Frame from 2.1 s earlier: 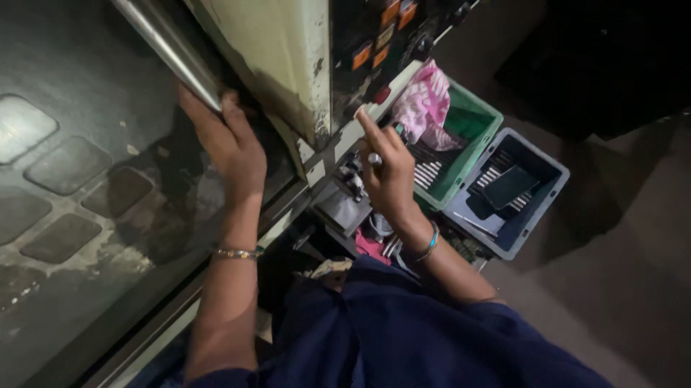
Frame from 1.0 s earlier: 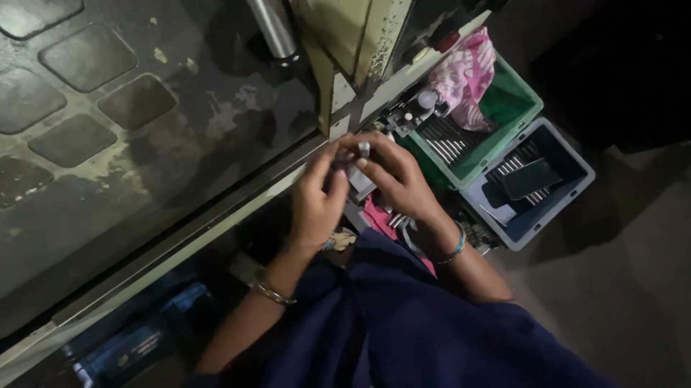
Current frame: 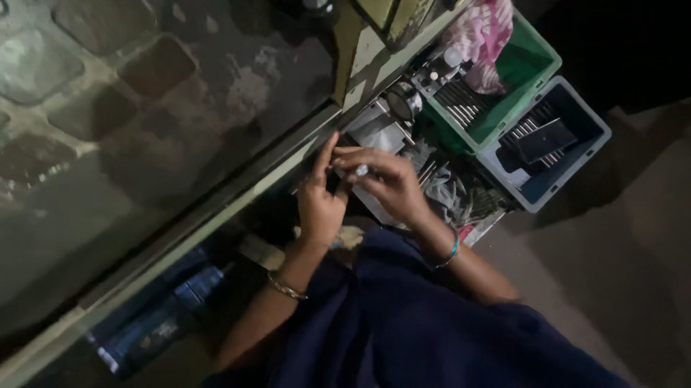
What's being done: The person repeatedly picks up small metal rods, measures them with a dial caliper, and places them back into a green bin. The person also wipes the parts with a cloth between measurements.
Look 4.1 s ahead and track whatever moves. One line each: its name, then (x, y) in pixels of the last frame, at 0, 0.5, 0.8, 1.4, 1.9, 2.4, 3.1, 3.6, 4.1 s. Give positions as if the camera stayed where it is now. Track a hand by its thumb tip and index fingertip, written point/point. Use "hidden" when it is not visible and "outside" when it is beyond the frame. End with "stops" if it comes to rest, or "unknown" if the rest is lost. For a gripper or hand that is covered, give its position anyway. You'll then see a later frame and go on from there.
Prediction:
shiny machined metal rod: (360, 172) (385, 154) (363, 158) (393, 155) (406, 166) (402, 167) (491, 94) (436, 107) (416, 119)
left hand: (352, 175)/(333, 133) (331, 162)/(331, 123) (299, 137)/(333, 106) (393, 165)/(399, 131) (409, 167)/(416, 150) (407, 168)/(417, 150) (451, 147)/(455, 130) (418, 111)/(424, 113) (422, 112)/(428, 113)
right hand: (348, 180)/(343, 166) (390, 175)/(383, 154) (379, 159)/(370, 145) (391, 157)/(385, 140) (391, 167)/(386, 141) (389, 172)/(389, 154) (482, 104)/(487, 97) (434, 124)/(437, 117) (421, 132)/(422, 126)

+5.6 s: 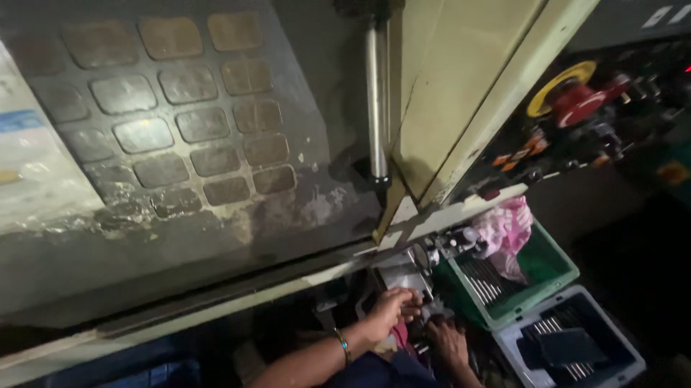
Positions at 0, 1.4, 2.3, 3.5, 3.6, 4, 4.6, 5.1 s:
dark metal rod: hidden (442, 296) (423, 284) (374, 296) (369, 293) (375, 306) (395, 330) (413, 330)
left hand: (408, 294)/(416, 294) (448, 302)/(449, 286) (391, 268)/(396, 253) (362, 292)/(372, 279) (348, 290)/(364, 278) (358, 294)/(374, 291) (384, 324)/(392, 310) (407, 332)/(409, 317)
right hand: (426, 344)/(424, 324) (431, 298)/(435, 279) (432, 301)/(440, 283) (369, 297)/(369, 281) (364, 298)/(365, 281) (371, 308)/(372, 291) (387, 332)/(391, 315) (406, 335)/(407, 317)

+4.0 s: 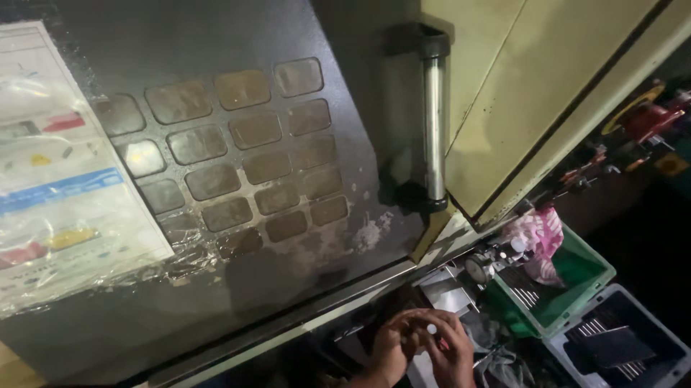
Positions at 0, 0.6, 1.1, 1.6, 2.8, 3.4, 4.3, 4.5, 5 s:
dark metal rod: (425, 329) (457, 351) (474, 350) (485, 355) (509, 370) (510, 368) (488, 361) (483, 356) (472, 340)
left hand: (405, 318)/(420, 313) (442, 346)/(448, 330) (466, 352)/(465, 336) (468, 349)/(475, 330) unknown
right hand: (422, 331)/(422, 313) (450, 354)/(453, 336) (470, 356)/(469, 336) (477, 353)/(479, 335) (494, 373)/(498, 355) (490, 369)/(496, 350) (481, 367)/(485, 343) (479, 361)/(482, 338) (483, 344)/(486, 317)

